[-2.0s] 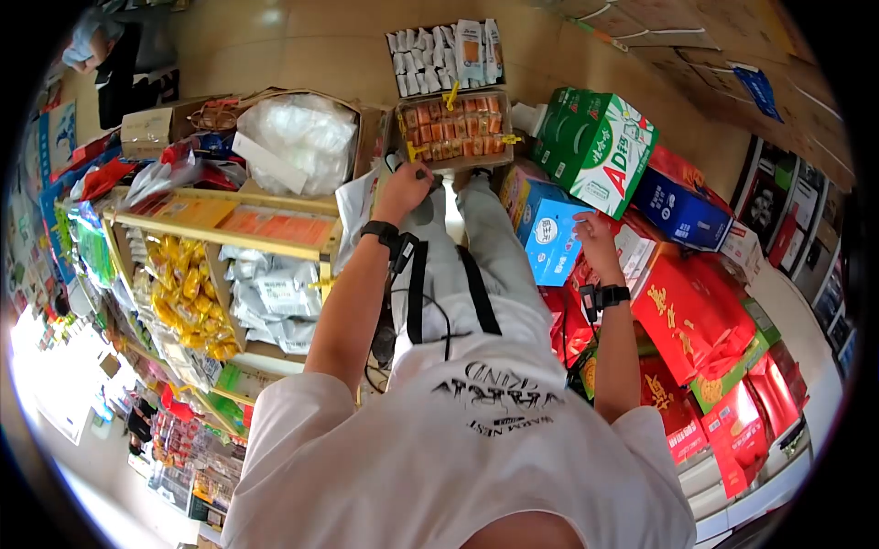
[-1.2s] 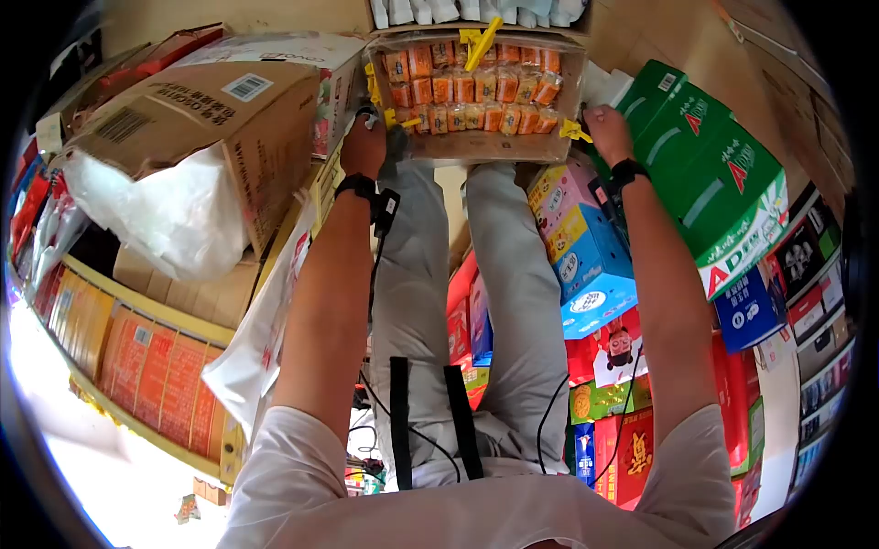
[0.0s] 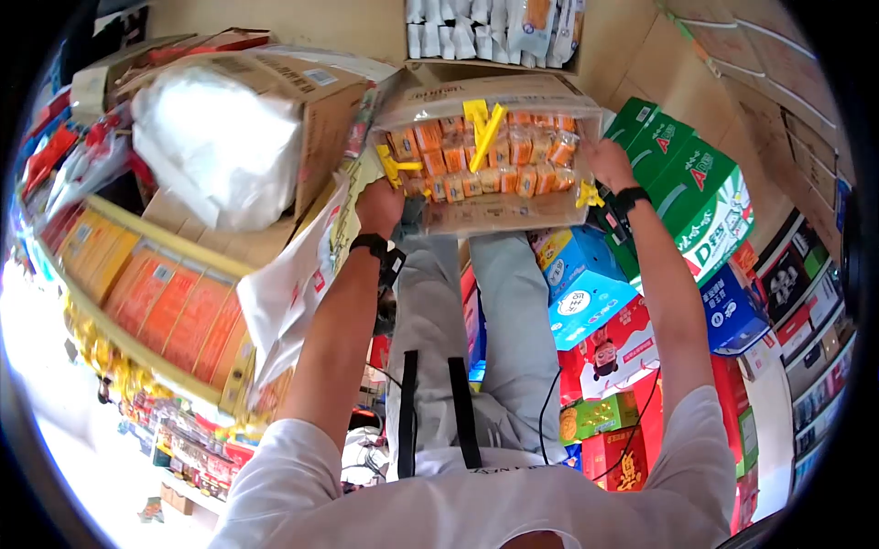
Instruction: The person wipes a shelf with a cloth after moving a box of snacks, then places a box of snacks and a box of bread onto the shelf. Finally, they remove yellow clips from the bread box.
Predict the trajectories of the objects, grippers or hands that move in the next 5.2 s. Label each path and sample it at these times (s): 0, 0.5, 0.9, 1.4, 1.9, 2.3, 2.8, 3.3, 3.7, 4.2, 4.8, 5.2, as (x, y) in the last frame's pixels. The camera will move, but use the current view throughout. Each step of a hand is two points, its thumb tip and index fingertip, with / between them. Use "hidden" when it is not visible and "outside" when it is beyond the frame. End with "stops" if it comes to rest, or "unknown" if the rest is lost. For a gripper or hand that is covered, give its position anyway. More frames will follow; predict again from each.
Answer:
cardboard box of orange bread packets: (488, 154) (491, 197) (559, 320) outside outside outside outside outside (422, 538) (421, 527) (421, 505) (430, 548)
dark gray-green cloth: (411, 214) (400, 266) (417, 402) outside outside outside outside outside (424, 543) (418, 542) (407, 525) outside
yellow plastic clip: (393, 166) (373, 203) (365, 363) outside outside outside outside outside outside outside outside outside
left hand: (402, 178)/(391, 186) (382, 226)/(374, 230) (384, 373)/(370, 364) outside outside outside outside outside (386, 548)/(379, 542) (385, 547)/(380, 541) (370, 533)/(360, 519) outside
right hand: (579, 138)/(594, 150) (615, 173)/(632, 191) (732, 273)/(734, 273) (714, 520)/(731, 478) outside outside outside outside outside outside outside unknown

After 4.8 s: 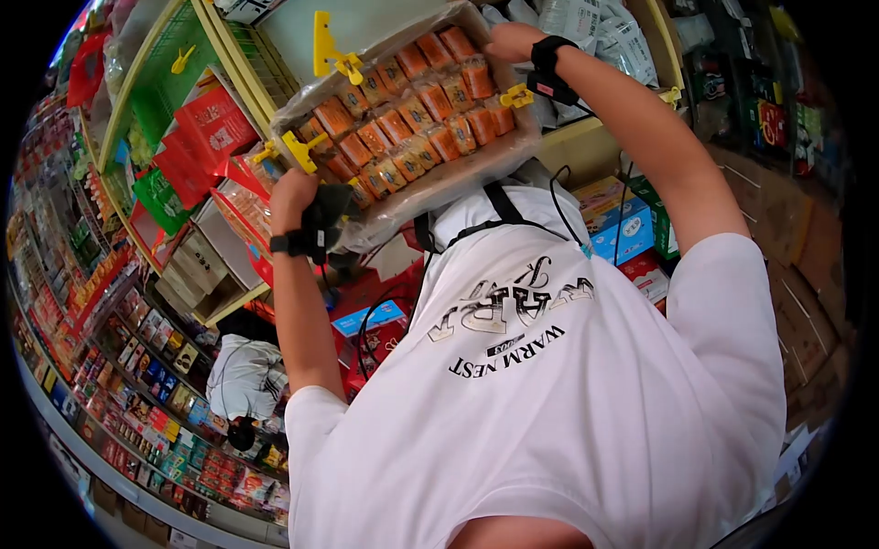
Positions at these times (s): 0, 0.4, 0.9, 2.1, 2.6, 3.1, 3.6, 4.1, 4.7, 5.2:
cardboard box of orange bread packets: (407, 121) (409, 118) (395, 137) stops
dark gray-green cloth: (330, 209) (332, 208) (448, 163) (381, 188) (408, 191) (444, 197) (422, 186) (451, 166) (431, 169) (448, 168)
yellow plastic clip: (302, 150) (307, 143) (328, 153) (269, 172) (373, 170) (411, 181) (288, 166) (299, 157) (294, 152) (290, 148)
left hand: (316, 169)/(305, 175) (316, 172)/(302, 187) (431, 159)/(435, 140) (274, 173)/(275, 156) (369, 188)/(364, 154) (420, 190)/(403, 171) (296, 159)/(289, 174) (296, 160)/(297, 159) (303, 134)/(285, 147) (328, 184)/(349, 182)
right hand: (484, 40)/(503, 47) (514, 40)/(525, 59) (496, 121)/(479, 125) (351, 170)/(356, 138) (396, 175)/(387, 149) (431, 185)/(420, 167) (396, 178)/(390, 168) (436, 154)/(430, 145) (413, 162)/(410, 151) (437, 152)/(436, 138)

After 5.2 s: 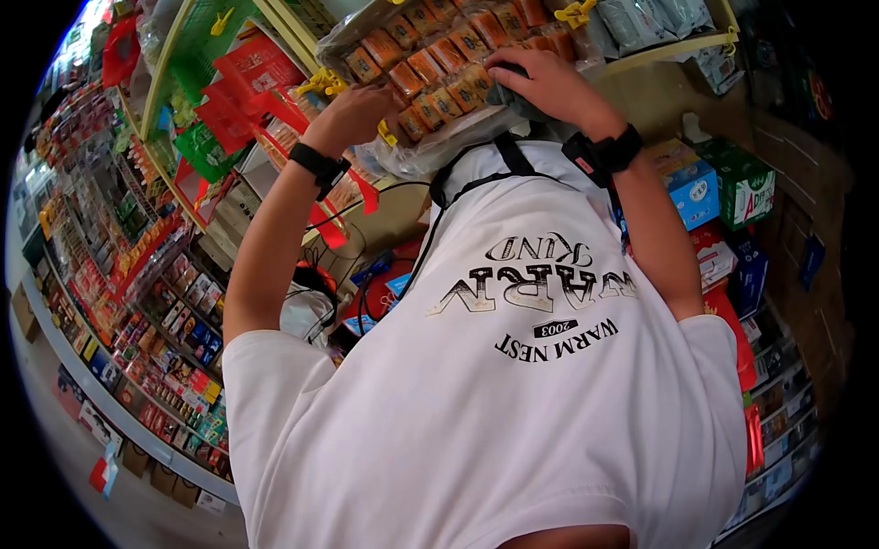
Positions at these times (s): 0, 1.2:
left hand: (374, 116)/(397, 113) (360, 128)/(364, 125)

